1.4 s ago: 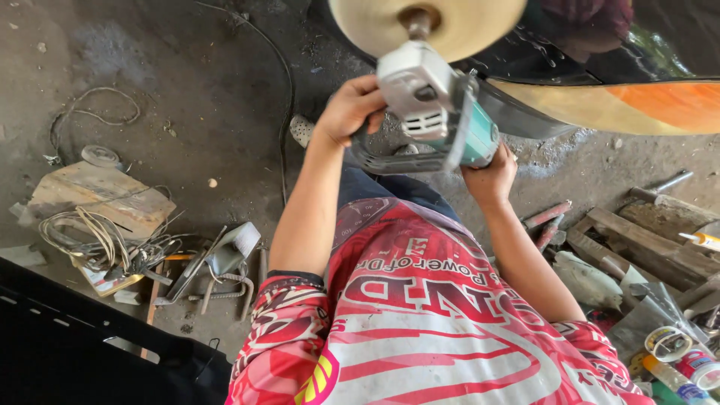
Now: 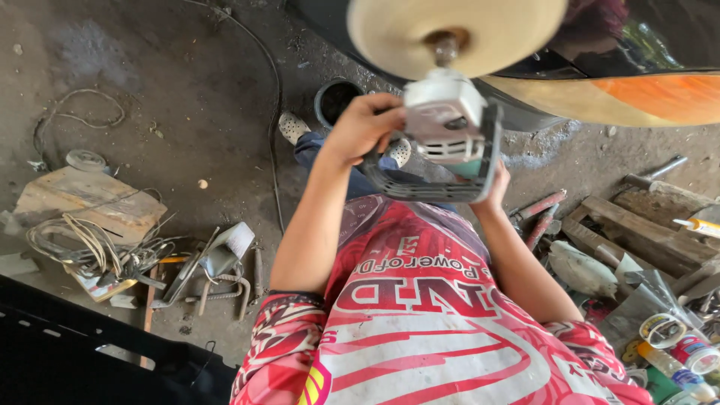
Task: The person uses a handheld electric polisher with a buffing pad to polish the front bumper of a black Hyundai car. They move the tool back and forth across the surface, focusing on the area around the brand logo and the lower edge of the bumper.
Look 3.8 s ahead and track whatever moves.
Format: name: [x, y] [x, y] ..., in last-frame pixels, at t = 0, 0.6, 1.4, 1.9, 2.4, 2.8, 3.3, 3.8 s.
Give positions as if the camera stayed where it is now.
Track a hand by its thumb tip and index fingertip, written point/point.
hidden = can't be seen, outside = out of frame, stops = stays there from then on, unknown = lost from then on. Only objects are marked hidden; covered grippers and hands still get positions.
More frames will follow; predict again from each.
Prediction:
teal electric polisher with buffing pad: [446, 113] [466, 128] [405, 127] [358, 211] [322, 262] [324, 270] [316, 272] [300, 272]
left hand: [404, 114]/[410, 114] [425, 132]/[431, 125] [368, 143]/[374, 141] [394, 292]/[374, 270] [347, 304]/[335, 297] [340, 302]/[329, 296] [335, 301]/[326, 298] [318, 293]/[308, 290]
right hand: [462, 165]/[471, 154] [479, 159]/[471, 141] [458, 171]/[470, 153] [434, 228]/[441, 210] [403, 263]/[391, 234] [426, 212]/[428, 202] [427, 217]/[431, 211] [487, 217]/[494, 192]

